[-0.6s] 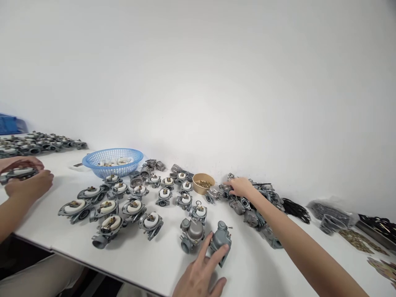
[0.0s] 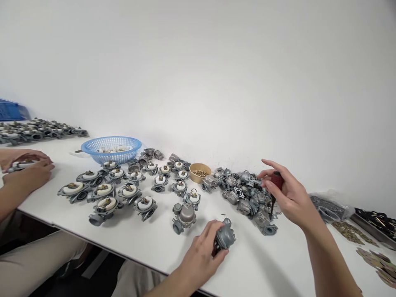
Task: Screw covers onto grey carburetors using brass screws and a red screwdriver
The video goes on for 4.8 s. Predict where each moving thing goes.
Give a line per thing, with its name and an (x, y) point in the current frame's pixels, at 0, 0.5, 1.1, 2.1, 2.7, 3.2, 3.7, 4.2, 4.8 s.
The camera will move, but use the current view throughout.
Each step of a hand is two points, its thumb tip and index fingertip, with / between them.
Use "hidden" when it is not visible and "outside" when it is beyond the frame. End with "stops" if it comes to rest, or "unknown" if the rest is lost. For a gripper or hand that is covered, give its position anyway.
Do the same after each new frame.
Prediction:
red-handled screwdriver: (275, 188) (237, 195) (223, 198) (222, 200) (220, 200) (221, 198) stops
left hand: (221, 250)/(224, 225) (211, 256)/(214, 227) (219, 256)/(212, 225) (213, 251)/(215, 228) (211, 254)/(214, 227) (223, 258)/(214, 224) stops
right hand: (266, 179)/(260, 162) (233, 186)/(235, 185) (216, 196)/(221, 195) (216, 196)/(221, 196) (223, 200)/(213, 191) (215, 204)/(211, 187) (218, 199)/(210, 182) (216, 206)/(214, 188) (219, 200)/(212, 184)

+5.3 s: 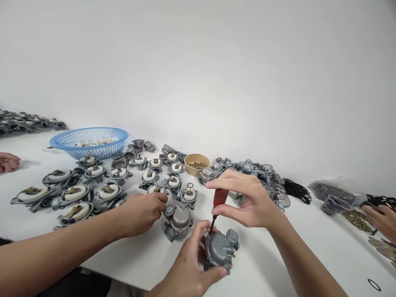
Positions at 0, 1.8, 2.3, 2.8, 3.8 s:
red-handled screwdriver: (217, 206) (214, 207) (240, 188) (211, 216) (259, 249)
right hand: (215, 211)/(206, 189) (218, 211)/(206, 188) (234, 189)/(230, 170) (218, 220)/(207, 212) (236, 262)/(220, 233)

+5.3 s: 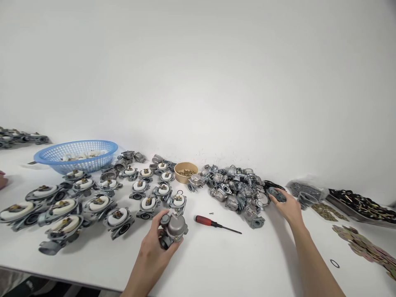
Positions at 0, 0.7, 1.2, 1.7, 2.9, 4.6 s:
carburetor with silver-grey cover: (173, 228) (231, 198) (301, 182) (301, 192) (292, 203) hidden
left hand: (178, 234)/(169, 211) (221, 207)/(227, 182) (223, 237)/(231, 207) (188, 244)/(201, 238) (188, 251)/(202, 245) (187, 252)/(201, 248)
right hand: (270, 194)/(274, 189) (230, 213)/(229, 183) (283, 181)/(313, 174) (291, 191)/(304, 189) (293, 194)/(296, 196) unknown

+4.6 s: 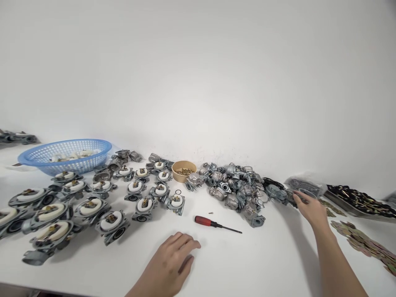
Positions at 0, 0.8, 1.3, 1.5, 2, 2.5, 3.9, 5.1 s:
open carburetor with white float: (176, 203) (176, 203) (175, 204) (175, 208) (190, 226) (197, 227) (174, 224) (198, 227)
open carburetor with white float: (144, 207) (144, 207) (141, 210) (142, 210) (142, 212) (157, 217) (137, 234) (173, 223)
open carburetor with white float: (160, 191) (160, 191) (160, 191) (160, 191) (160, 191) (160, 191) (160, 191) (182, 197)
left hand: (187, 255)/(201, 250) (135, 212)/(136, 199) (138, 219)/(140, 200) (137, 221)/(141, 200) (141, 219)/(142, 204) (156, 224)/(153, 210) (129, 250)/(145, 226) (179, 212)/(189, 193)

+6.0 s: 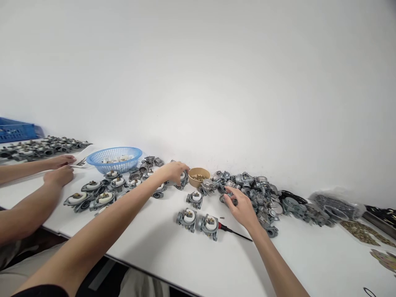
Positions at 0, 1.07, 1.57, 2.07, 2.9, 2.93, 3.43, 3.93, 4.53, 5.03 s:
open carburetor with white float: (182, 179) (215, 203) stops
left hand: (182, 185)/(189, 175) (215, 214)/(220, 198) (173, 161)/(171, 159) (145, 170)/(141, 168) (144, 170)/(140, 170) (144, 170)/(140, 170) (141, 176)/(144, 172) (144, 170)/(142, 168) (141, 173)/(139, 170) (143, 163)/(142, 160)
right hand: (225, 194)/(223, 187) (219, 209)/(219, 189) (215, 209)/(217, 191) (217, 205)/(217, 192) stops

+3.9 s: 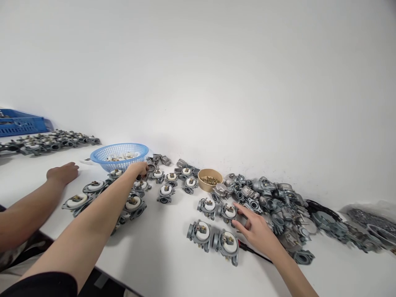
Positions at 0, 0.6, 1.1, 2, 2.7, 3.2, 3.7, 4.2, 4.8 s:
silver-grey carburetor cover: (140, 176) (142, 172) (144, 168) (257, 199) (262, 200) (259, 201) (241, 208) (227, 213) (223, 213)
silver-grey carburetor cover: (149, 168) hidden hidden (240, 195) (221, 185) (203, 183) (198, 184) (200, 184) (204, 185)
left hand: (150, 169)/(149, 166) (147, 172)/(146, 168) (150, 162)/(148, 158) (229, 197)/(241, 197) (216, 186)/(228, 184) (198, 181)/(206, 175) (194, 183)/(201, 177) (194, 183)/(201, 176) (201, 183)/(207, 177)
right hand: (235, 218)/(233, 203) (234, 218)/(232, 203) (235, 219)/(233, 203) (268, 201)/(259, 186) (259, 201)/(261, 191) (265, 197)/(260, 190) (233, 209)/(228, 200) (230, 217)/(216, 206) (220, 191)/(215, 181)

